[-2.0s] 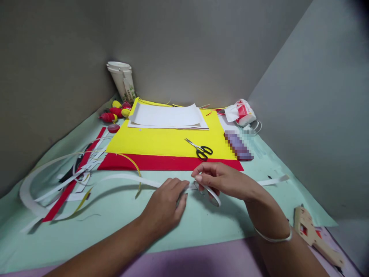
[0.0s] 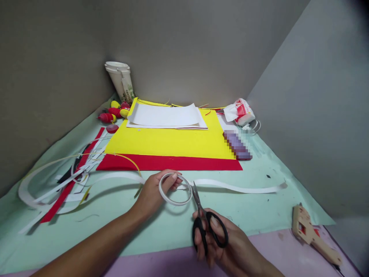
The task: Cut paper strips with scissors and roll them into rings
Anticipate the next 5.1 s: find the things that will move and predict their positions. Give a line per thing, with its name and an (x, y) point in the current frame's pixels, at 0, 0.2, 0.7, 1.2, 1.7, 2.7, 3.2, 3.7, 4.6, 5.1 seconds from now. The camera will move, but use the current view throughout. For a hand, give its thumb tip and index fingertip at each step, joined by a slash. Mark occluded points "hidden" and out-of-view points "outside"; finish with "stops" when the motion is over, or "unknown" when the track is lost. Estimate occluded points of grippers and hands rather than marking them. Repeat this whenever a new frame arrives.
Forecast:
black-handled scissors: (202, 216) (200, 214) (202, 212) (207, 182) (197, 150) stops
thin white tape roll: (175, 189) (177, 189) (176, 190) (172, 206) (193, 212) (191, 221) (190, 217) (185, 201) (213, 136) (208, 138)
long yellow-and-white paper strip: (141, 179) (141, 180) (142, 180) (145, 182) (153, 181) (160, 180) (159, 183) (153, 174) (150, 175) (139, 181)
left hand: (178, 174)/(182, 180) (179, 176)/(183, 181) (179, 176)/(183, 183) (181, 187)/(184, 191) (181, 198)/(188, 199) (182, 204)/(186, 200) (179, 202)/(183, 201) (176, 189)/(176, 197) (176, 188)/(182, 178) (171, 180)/(172, 171)
right hand: (208, 216)/(195, 219) (206, 214)/(194, 215) (206, 214)/(196, 216) (211, 191)/(206, 177) (202, 158)/(196, 154) (201, 189)/(193, 189) (194, 193)/(188, 188) (202, 191)/(191, 183) (221, 136)/(217, 143) (196, 181)/(194, 182)

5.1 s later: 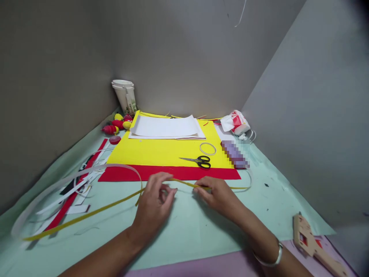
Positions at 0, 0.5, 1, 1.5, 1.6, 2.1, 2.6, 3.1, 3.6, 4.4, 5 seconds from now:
black-handled scissors: (197, 161) (197, 161) (197, 161) (197, 161) (197, 161) (197, 163) (197, 165) (205, 159) (195, 162) (191, 170) (186, 182)
long yellow-and-white paper strip: (141, 192) (148, 194) (163, 195) (184, 199) (184, 203) (189, 199) (197, 205) (248, 156) (222, 163) (191, 196) (189, 197)
left hand: (172, 190)/(173, 181) (180, 195)/(183, 191) (181, 198)/(182, 179) unknown
right hand: (196, 190)/(194, 192) (195, 205)/(190, 203) (219, 165)/(214, 166) (215, 147)/(212, 141) (212, 146)/(210, 141) (208, 136)/(208, 131) (205, 171)/(199, 166) (207, 159)/(208, 152) (200, 166)/(193, 159) (193, 175)/(189, 168) (189, 187)/(183, 177)

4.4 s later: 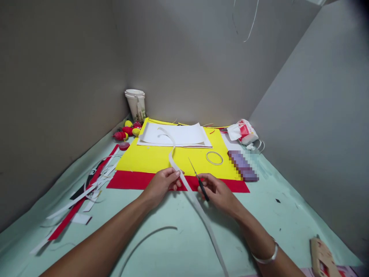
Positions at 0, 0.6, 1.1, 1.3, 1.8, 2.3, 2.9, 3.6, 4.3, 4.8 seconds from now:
black-handled scissors: (199, 182) (194, 193) (193, 193) (201, 182) (195, 194) (194, 195) (194, 195) (195, 195) (195, 195) (202, 183)
long yellow-and-white paper strip: (199, 209) (197, 209) (191, 212) (203, 209) (197, 208) (194, 210) (191, 210) (193, 210) stops
right hand: (201, 186)/(197, 178) (197, 198)/(190, 187) (196, 200)/(189, 187) (200, 188)/(196, 179) (193, 200)/(192, 190) (193, 202)/(190, 191) (192, 202)/(190, 192) (195, 201)/(191, 194) (195, 201)/(192, 195) (198, 187)/(198, 183)

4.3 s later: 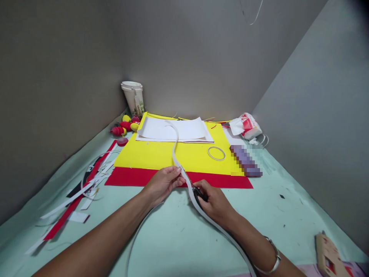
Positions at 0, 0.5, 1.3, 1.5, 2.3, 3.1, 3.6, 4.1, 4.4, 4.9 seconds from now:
black-handled scissors: (196, 192) (203, 179) (201, 182) stops
left hand: (181, 169)/(183, 174) (185, 173)/(183, 174) (186, 172)/(187, 175) (186, 172)/(187, 175) (187, 169)/(186, 176) (188, 172)/(186, 173) (188, 171)/(187, 178) (187, 173)/(188, 179) (188, 174)/(189, 178) (189, 175)/(188, 178)
right hand: (196, 198)/(193, 192) (199, 183)/(199, 180) (194, 189)/(197, 179) (195, 189)/(198, 179) (194, 190)/(197, 179) (195, 188)/(197, 179) stops

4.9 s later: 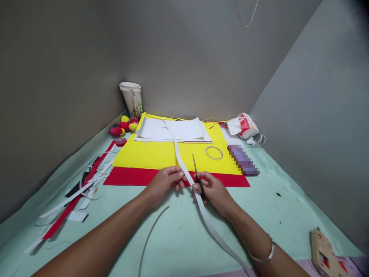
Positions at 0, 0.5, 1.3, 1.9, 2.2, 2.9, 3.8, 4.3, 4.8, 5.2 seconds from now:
black-handled scissors: (198, 180) (197, 179) (198, 179) (197, 180) (198, 178) (204, 167) (213, 162) (216, 162) (226, 161) (225, 163)
long yellow-and-white paper strip: (201, 207) (201, 206) (202, 206) (199, 206) (194, 206) (189, 210) (203, 206) (208, 210) (217, 212) (214, 210)
left hand: (187, 174)/(186, 177) (187, 172)/(186, 176) (191, 180)/(190, 177) (190, 176)/(187, 177) (189, 178)/(187, 178) (191, 194)/(195, 197) (183, 196)/(177, 192) (157, 188)/(156, 191) (160, 149)/(155, 148) (222, 258)/(207, 230)
right hand: (193, 184)/(195, 177) (193, 185)/(195, 178) (194, 184)/(194, 178) (193, 185)/(193, 179) (195, 182)/(195, 177) (199, 181)/(204, 160) (205, 173)/(213, 158) (208, 172)/(215, 158) (215, 167)/(226, 157) (214, 167)/(225, 157)

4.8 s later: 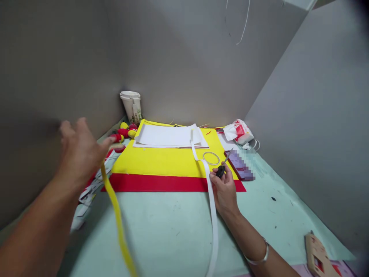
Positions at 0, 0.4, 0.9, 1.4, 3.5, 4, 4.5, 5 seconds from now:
black-handled scissors: (222, 167) (221, 168) (222, 167) (224, 166) (200, 185) (201, 180) (193, 184) (186, 189)
long yellow-and-white paper strip: (214, 217) (212, 216) (213, 217) (214, 217) hidden (149, 100) (163, 105) (165, 106)
left hand: (159, 157)/(155, 155) (219, 263)/(204, 236) outside/(212, 263) outside/(209, 274) unknown
right hand: (212, 173)/(222, 163) (211, 173)/(221, 163) (213, 172)/(221, 163) (216, 171)/(222, 165) (198, 205)/(194, 183) (195, 199)/(195, 175) (184, 203)/(187, 179) (180, 208)/(182, 183)

